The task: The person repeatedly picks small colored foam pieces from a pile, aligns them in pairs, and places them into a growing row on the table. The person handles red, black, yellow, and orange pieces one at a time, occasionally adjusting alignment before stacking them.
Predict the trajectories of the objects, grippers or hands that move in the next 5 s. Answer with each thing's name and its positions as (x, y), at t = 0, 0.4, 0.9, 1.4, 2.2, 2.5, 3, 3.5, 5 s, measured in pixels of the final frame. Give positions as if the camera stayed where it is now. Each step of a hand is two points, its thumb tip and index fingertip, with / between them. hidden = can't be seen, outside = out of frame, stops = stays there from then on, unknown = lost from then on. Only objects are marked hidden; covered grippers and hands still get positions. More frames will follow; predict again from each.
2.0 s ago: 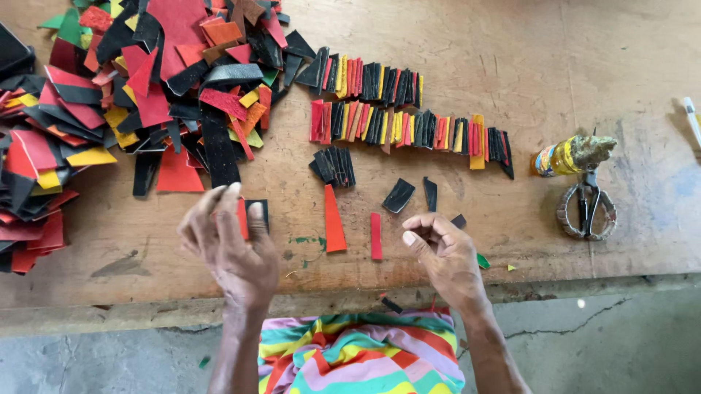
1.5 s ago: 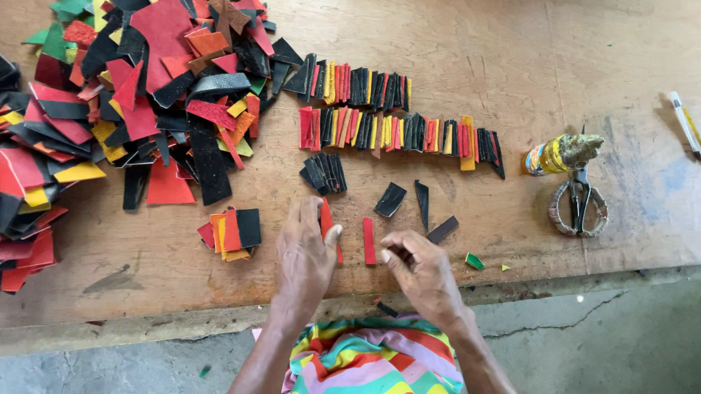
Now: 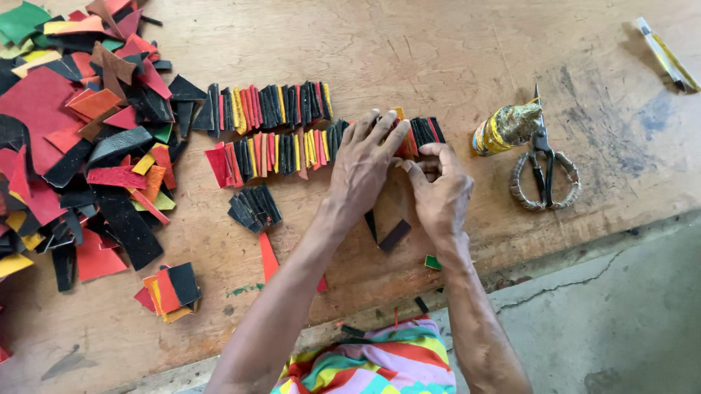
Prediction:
tapered orange-red foam strip: (268, 257) (268, 257) (268, 257) (268, 257) (268, 257) (268, 257) (268, 257) (268, 257) (418, 153)
long yellow foam strip: (398, 117) (405, 132) (432, 162) (422, 144) (373, 168) (319, 251) (331, 301) (349, 276) (435, 197)
foam bunch with red triangle on black pieces: (416, 136) (420, 135) (440, 149) (436, 142) (426, 145) stops
left hand: (390, 153)/(402, 121) (396, 154)/(404, 130) (394, 164)/(396, 120) (410, 184)/(425, 161) (332, 163)/(335, 154) (287, 245)/(290, 231) (300, 288)/(305, 275) (256, 285)/(228, 270) (420, 199)/(422, 172)
right hand: (407, 164)/(423, 149) (409, 160)/(422, 150) (440, 188)/(451, 177) (431, 164)/(441, 159) (433, 166)/(443, 152) (428, 173)/(448, 158) (391, 248)/(383, 237) (360, 279)/(348, 261) (445, 198)/(451, 195)

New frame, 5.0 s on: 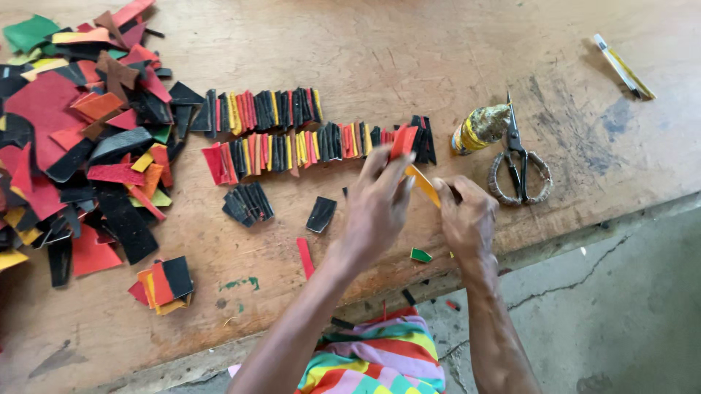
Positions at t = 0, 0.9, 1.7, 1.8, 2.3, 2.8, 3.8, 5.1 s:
tapered orange-red foam strip: (403, 142) (413, 96) (429, 109) (429, 109) (439, 107) (431, 102) (345, 244) (291, 261)
black foam triangle: hidden hidden hidden hidden (440, 130) (481, 152) (368, 255) (343, 255)
left hand: (406, 183)/(407, 157) (427, 148)/(418, 108) (428, 146)/(426, 124) (431, 145)/(426, 123) (437, 149)/(432, 123) (430, 135)/(427, 116) (360, 272)/(343, 258) (298, 277)/(288, 251)
right hand: (432, 186)/(438, 184) (431, 156)/(438, 150) (437, 157)/(438, 131) (438, 159)/(439, 133) (446, 158)/(447, 131) (491, 170)/(495, 144) (386, 250)/(390, 226) (352, 274)/(351, 241)

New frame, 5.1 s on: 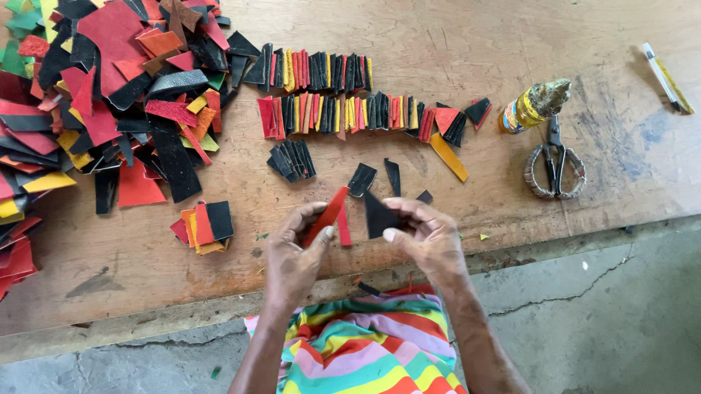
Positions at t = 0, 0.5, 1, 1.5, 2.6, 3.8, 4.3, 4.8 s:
tapered orange-red foam strip: (326, 217) (330, 224) (337, 223) (336, 220) (340, 253) (341, 240) (336, 236) (277, 220)
black foam triangle: (379, 217) (365, 227) (359, 217) (358, 218) (364, 252) (361, 240) (356, 237) (296, 208)
left hand: (333, 233)/(325, 206) (329, 221)/(333, 210) (334, 217)/(339, 204) (332, 214)/(337, 199) (350, 253)/(348, 235) (337, 229)/(344, 218) (343, 236)/(340, 214) (291, 217)/(282, 211)
right hand: (386, 237)/(388, 205) (375, 242)/(374, 215) (370, 247)/(368, 207) (366, 239)/(365, 208) (355, 269)/(357, 244) (364, 255)/(361, 227) (369, 250)/(366, 223) (452, 174)/(465, 148)

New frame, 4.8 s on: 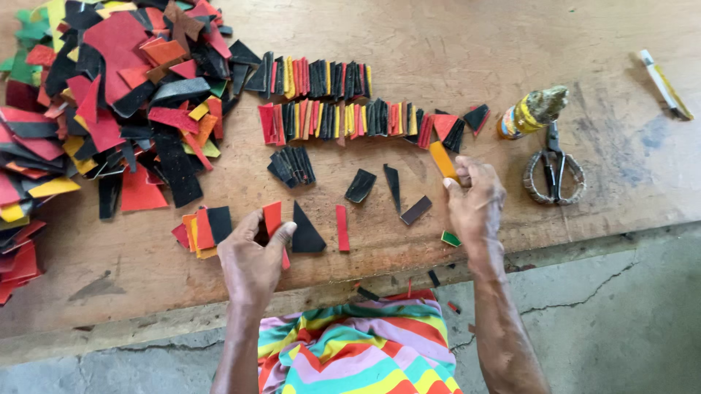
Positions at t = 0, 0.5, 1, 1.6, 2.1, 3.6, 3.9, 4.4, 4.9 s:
tapered orange-red foam strip: (275, 231) (302, 237) (329, 244) (327, 245) (335, 247) (338, 256) stops
long yellow foam strip: (444, 162) (410, 192) (347, 241) (356, 236) (358, 243) (355, 250) stops
left hand: (289, 228)/(280, 222) (300, 233)/(303, 219) (327, 238)/(329, 219) (325, 236)/(328, 219) (333, 240)/(337, 223) (335, 237)/(340, 233) (330, 237)/(337, 233) (335, 239)/(341, 233) (336, 241)/(342, 234)
right hand: (447, 184)/(459, 159) (415, 208)/(419, 193) (355, 251)/(352, 238) (364, 246)/(359, 237) (364, 240)/(360, 218) (352, 236)/(347, 224) stops

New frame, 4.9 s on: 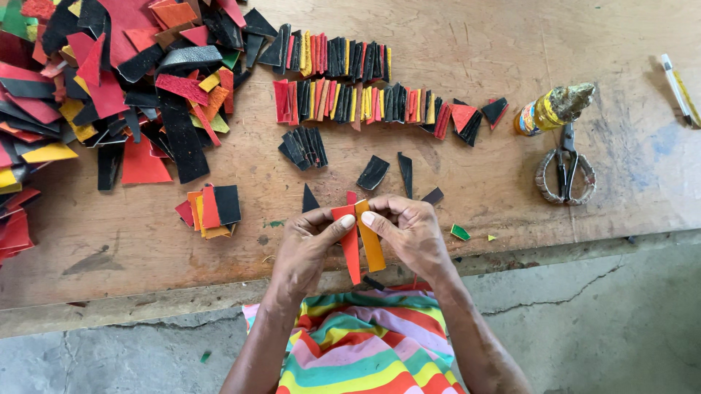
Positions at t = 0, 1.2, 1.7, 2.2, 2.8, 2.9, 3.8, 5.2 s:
tapered orange-red foam strip: (348, 242) (345, 238) (346, 240) (347, 228) (345, 228) (345, 228) (350, 225) (348, 221)
long yellow foam strip: (370, 235) (364, 234) (366, 235) (364, 223) (365, 223) (365, 224) (371, 222) (368, 218)
left hand: (347, 222)/(353, 215) (347, 228)/(352, 215) (348, 232)/(351, 216) (350, 225)/(350, 199) (349, 228)/(350, 204) (350, 227)/(351, 206) (352, 237)/(358, 215) (353, 225)/(355, 205)
right hand: (366, 219)/(361, 210) (367, 223)/(362, 214) (365, 224)/(362, 217) (367, 231)/(362, 231) (367, 232)/(364, 239) (367, 231)/(363, 239) (374, 228)/(371, 238) (369, 225)/(369, 235)

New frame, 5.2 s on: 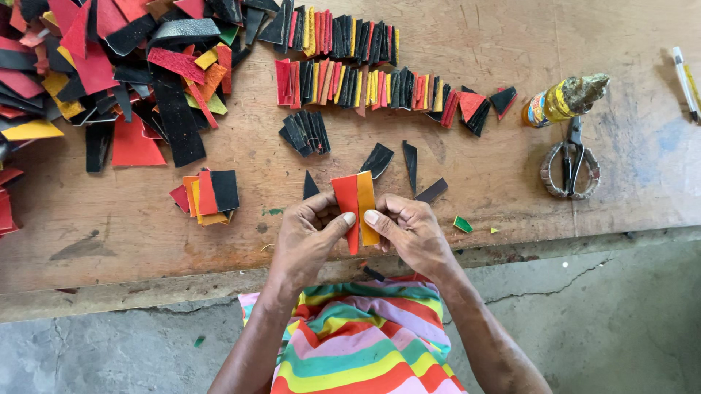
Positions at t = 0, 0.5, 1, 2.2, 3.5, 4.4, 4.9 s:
tapered orange-red foam strip: (347, 211) (348, 211) (347, 206) (351, 192) (370, 205) (363, 210) (365, 220)
long yellow foam strip: (368, 208) (368, 208) (366, 204) (370, 192) (388, 206) (378, 213) (384, 221)
left hand: (353, 215)/(355, 195) (353, 214)/(355, 196) (350, 225)/(348, 191) (354, 221)/(353, 192) (367, 235)/(370, 217) (359, 221)/(362, 203) (364, 217)/(367, 216)

